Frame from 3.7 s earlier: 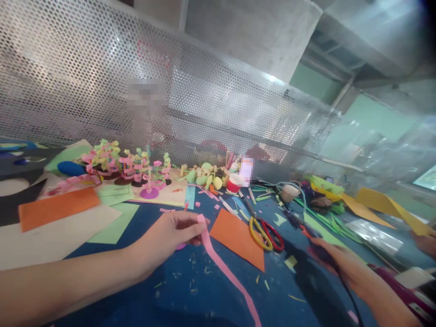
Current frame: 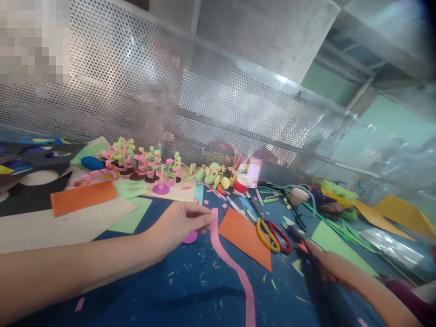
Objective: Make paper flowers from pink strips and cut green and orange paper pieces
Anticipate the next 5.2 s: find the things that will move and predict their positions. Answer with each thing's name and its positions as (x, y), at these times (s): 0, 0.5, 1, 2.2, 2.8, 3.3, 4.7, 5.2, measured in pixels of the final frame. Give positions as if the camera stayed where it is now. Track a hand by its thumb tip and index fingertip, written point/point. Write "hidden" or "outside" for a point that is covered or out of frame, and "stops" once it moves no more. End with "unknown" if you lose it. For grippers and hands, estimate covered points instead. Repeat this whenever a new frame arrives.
long pink paper strip: (235, 267) (234, 265) (207, 209) (203, 212) (201, 209) (256, 254) (268, 266) (270, 268)
dark blue hot glue gun: (300, 240) (286, 251) stops
orange stem on a purple round base: (190, 236) (190, 236) (186, 233) (185, 232) (184, 232) (183, 232) (181, 237) (186, 234)
left hand: (214, 218)/(215, 223) (209, 219)/(211, 218) (196, 214)/(198, 209) (196, 213)/(199, 208) (194, 211)/(197, 208) (193, 211)/(195, 209) (193, 217)/(195, 216) (193, 223)/(194, 219)
right hand: (303, 239)/(315, 260) (211, 223)/(210, 225) (208, 207)/(208, 212) (202, 210)/(203, 216) (200, 212)/(200, 208) (197, 210)/(196, 207) (196, 213)/(197, 206) (199, 210)/(198, 210)

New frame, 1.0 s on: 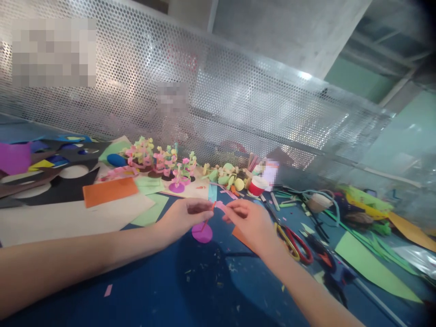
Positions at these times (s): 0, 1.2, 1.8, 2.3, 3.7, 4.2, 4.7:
long pink paper strip: (225, 209) (221, 212) (218, 209) (278, 259) (292, 274) (295, 276) (217, 207)
left hand: (214, 213)/(215, 208) (214, 212)/(216, 207) (212, 210)/(214, 207) (211, 210)/(213, 209) (211, 216)/(212, 215) (210, 222)/(211, 218) (207, 214)/(207, 212)
right hand: (226, 207)/(225, 212) (220, 210)/(221, 216) (218, 212)/(218, 208) (215, 209)/(214, 207) (215, 212)/(215, 206) (218, 209)/(216, 210) (225, 207)/(220, 208)

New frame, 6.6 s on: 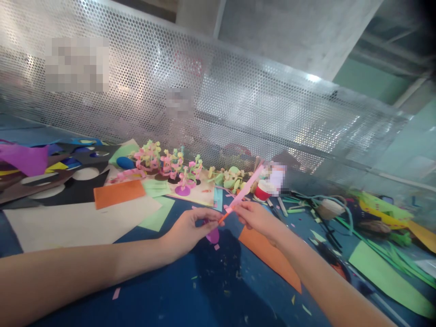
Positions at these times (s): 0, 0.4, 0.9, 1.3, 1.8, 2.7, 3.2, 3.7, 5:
long pink paper strip: (244, 191) (231, 197) (229, 220) (229, 217) (238, 216) (237, 221) (209, 276) (232, 202) (230, 223)
orange stem on a purple round base: (213, 233) (212, 231) (211, 231) (211, 232) (209, 229) (206, 225) (210, 239) (213, 252) (212, 235)
left hand: (219, 223)/(224, 221) (218, 219)/(220, 214) (218, 220)/(219, 218) (218, 221)/(218, 209) (216, 217)/(216, 207) (213, 213)/(211, 206) (221, 242)/(224, 239) (227, 251)/(226, 247) (219, 221)/(221, 219)
right hand: (232, 205)/(236, 218) (231, 220)/(227, 214) (232, 230)/(231, 232) (237, 234)/(231, 225) (240, 225)/(237, 212) (245, 235)/(237, 221) (224, 261)/(219, 262) (230, 220)/(229, 225) (234, 230)/(234, 237)

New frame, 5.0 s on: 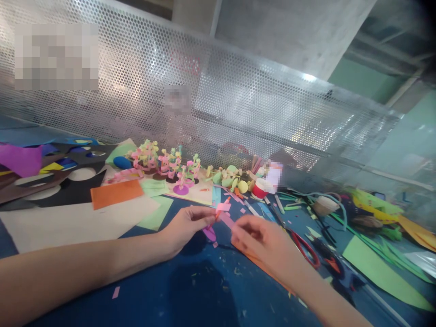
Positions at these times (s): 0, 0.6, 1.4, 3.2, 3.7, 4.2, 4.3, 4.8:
long pink paper strip: (228, 221) (229, 224) (220, 208) (240, 227) (240, 226) (240, 228) (239, 227) (230, 220)
dark blue hot glue gun: (339, 269) (339, 269) (339, 269) (342, 264) (340, 257) (336, 239) (300, 233) (254, 222)
right hand: (232, 227)/(232, 234) (225, 225)/(222, 221) (220, 213)/(218, 218) (369, 299)/(333, 268) unknown

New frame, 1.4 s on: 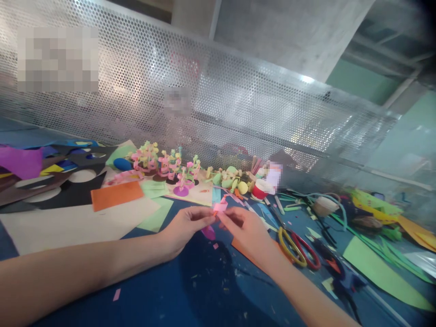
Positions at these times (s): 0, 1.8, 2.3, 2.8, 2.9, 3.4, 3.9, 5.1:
long pink paper strip: (221, 209) (240, 228) (241, 228) (241, 229) (240, 229) (231, 222) (234, 223) (237, 226)
dark blue hot glue gun: (338, 269) (343, 265) (341, 257) (336, 240) (299, 234) (254, 223) (256, 222) (341, 238)
right hand: (221, 214)/(219, 220) (370, 300)/(334, 269) unknown

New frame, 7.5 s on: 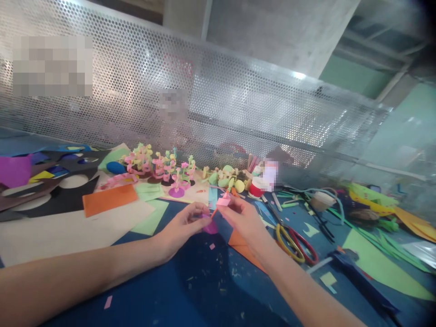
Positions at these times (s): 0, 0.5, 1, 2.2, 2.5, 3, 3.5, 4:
long pink paper strip: (223, 203) (236, 218) (222, 244) (211, 209) (212, 214) stops
orange stem on a purple round base: (211, 225) (206, 218) (208, 224) (211, 225) (211, 228) (209, 223) (207, 224) (205, 222)
right hand: (218, 204)/(217, 204) (241, 209)/(237, 207) (226, 243)/(220, 246) (222, 209)/(225, 214) (221, 207)/(215, 196) (227, 216)/(223, 217) (221, 223)/(219, 217) (223, 218)/(222, 219)

